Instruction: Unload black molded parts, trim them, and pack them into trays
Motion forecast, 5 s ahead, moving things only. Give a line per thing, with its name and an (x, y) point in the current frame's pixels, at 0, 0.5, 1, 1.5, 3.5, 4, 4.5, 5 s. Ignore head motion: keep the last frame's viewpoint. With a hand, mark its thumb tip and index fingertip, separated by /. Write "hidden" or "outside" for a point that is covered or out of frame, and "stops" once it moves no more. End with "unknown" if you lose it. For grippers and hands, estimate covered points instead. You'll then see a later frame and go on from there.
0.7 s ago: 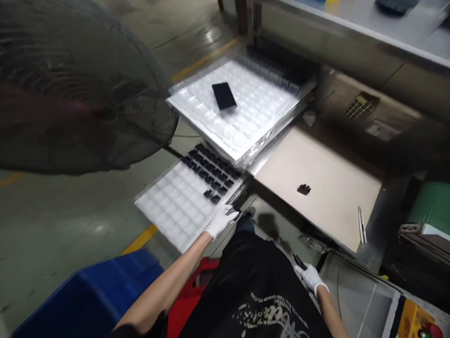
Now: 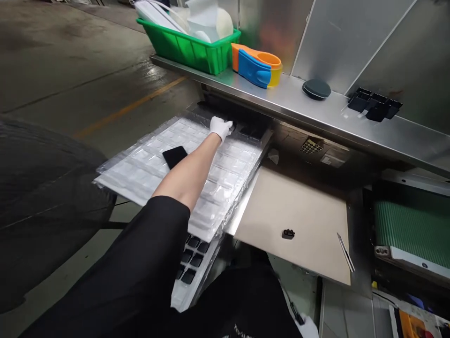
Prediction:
black molded part: (288, 234) (288, 234) (288, 235) (259, 259) hidden (165, 275) hidden hidden
black air blow gun: hidden hidden (296, 289) (291, 321) (306, 312) (339, 311) hidden hidden

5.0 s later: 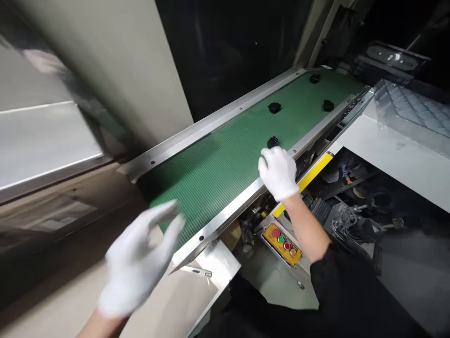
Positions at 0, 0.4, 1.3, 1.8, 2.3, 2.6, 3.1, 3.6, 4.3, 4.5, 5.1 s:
black molded part: (274, 107) (274, 107) (190, 208) outside hidden hidden hidden hidden hidden hidden hidden
black molded part: (273, 143) (271, 143) (275, 137) outside hidden hidden hidden hidden outside outside hidden
left hand: (196, 200)/(195, 181) (270, 119)/(264, 109) (206, 215)/(192, 201) outside unknown
right hand: (262, 164)/(263, 165) (274, 144)/(276, 145) (272, 144)/(269, 131) outside unknown

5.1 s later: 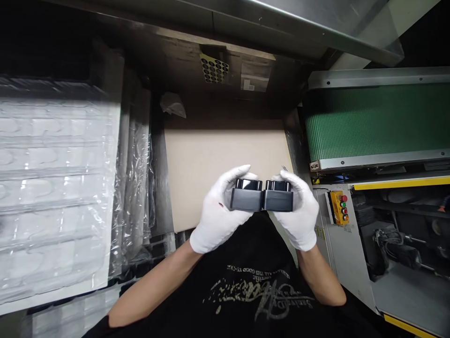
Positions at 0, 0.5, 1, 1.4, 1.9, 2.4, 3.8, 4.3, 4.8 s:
black molded part: (247, 195) (238, 215) (244, 213) (240, 210) (242, 205) (237, 194) (223, 216) (209, 225) (215, 221)
black molded part: (278, 196) (280, 203) (279, 205) (273, 203) (264, 199) (278, 192) (281, 185) stops
left hand: (265, 208)/(250, 168) (267, 217)/(246, 172) (266, 214)/(246, 172) (257, 201)/(247, 174) (253, 200)/(248, 177) (237, 186)/(247, 187) (249, 207)/(257, 197) (244, 207)/(250, 202) (250, 214)/(252, 203)
right hand: (262, 201)/(277, 175) (267, 205)/(282, 177) (268, 205)/(284, 176) (269, 200)/(273, 174) (263, 200)/(253, 178) (283, 194)/(272, 182) (257, 228)/(236, 226) (242, 230)/(233, 233) (258, 220)/(244, 219)

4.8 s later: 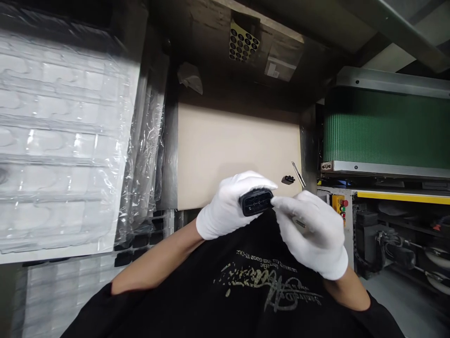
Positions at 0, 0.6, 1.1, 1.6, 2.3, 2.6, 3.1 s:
black molded part: (257, 202) (252, 206) (249, 201) (270, 183) (292, 184) (295, 185) (296, 187)
left hand: (272, 202)/(277, 191) (272, 194)/(271, 197) (267, 193)/(278, 186) (259, 168)/(266, 177) (272, 186)/(272, 182) (276, 186)/(274, 181) unknown
right hand: (282, 210)/(271, 205) (272, 204)/(264, 218) (273, 226)/(286, 238) (286, 216)/(289, 221) (343, 228)/(326, 208) (348, 222)/(335, 211) (319, 216)/(312, 228)

